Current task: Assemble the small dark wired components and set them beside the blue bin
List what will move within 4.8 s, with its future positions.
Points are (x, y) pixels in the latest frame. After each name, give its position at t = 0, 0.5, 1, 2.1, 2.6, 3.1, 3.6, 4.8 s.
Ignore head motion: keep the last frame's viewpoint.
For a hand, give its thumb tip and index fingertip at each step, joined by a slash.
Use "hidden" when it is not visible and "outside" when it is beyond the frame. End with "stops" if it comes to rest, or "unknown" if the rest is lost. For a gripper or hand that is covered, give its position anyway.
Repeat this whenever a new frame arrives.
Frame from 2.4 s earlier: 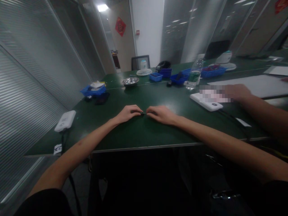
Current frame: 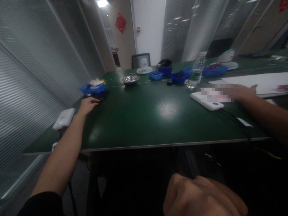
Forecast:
thin metal-tipped tool: hidden hidden hidden (147, 113) (145, 112) (147, 109) stops
left hand: (99, 104)/(100, 102) (99, 103)/(99, 102) (102, 103)/(102, 102) (140, 114)/(141, 112) (139, 112)/(142, 112) (141, 115)/(144, 113) (140, 113)/(141, 112) (98, 104)/(99, 102)

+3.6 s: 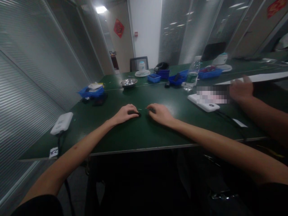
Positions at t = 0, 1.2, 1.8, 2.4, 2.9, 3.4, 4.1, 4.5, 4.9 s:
left hand: (139, 116)/(140, 115) (97, 107)/(98, 106) (95, 107)/(95, 105) (95, 107)/(95, 105) (92, 106)/(93, 105) (92, 106)/(92, 105) (90, 105)/(89, 104) stops

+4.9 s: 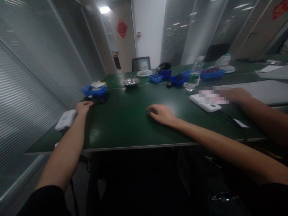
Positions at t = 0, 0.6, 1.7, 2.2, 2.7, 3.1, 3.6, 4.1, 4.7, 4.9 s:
small dark wired component: hidden hidden hidden hidden hidden hidden (106, 105) (142, 112) stops
thin metal-tipped tool: (148, 109) (149, 109) (148, 110) (149, 110) (150, 107) (155, 103) (155, 104) (148, 109) (148, 111) (147, 112)
left hand: (93, 103)/(91, 102) (92, 103)/(92, 103) (90, 104)/(89, 103) (92, 104)/(91, 104) (93, 104)/(92, 104) (94, 107)/(93, 106) (104, 106)/(104, 105) (141, 112)/(145, 112) stops
right hand: (151, 113)/(148, 110) (151, 113)/(148, 110) (151, 113)/(148, 110) (151, 113)/(148, 110) (153, 110)/(150, 108) (156, 105)/(154, 102) (155, 106)/(156, 104) (150, 113)/(149, 110) (149, 115)/(148, 113) (149, 115)/(147, 114)

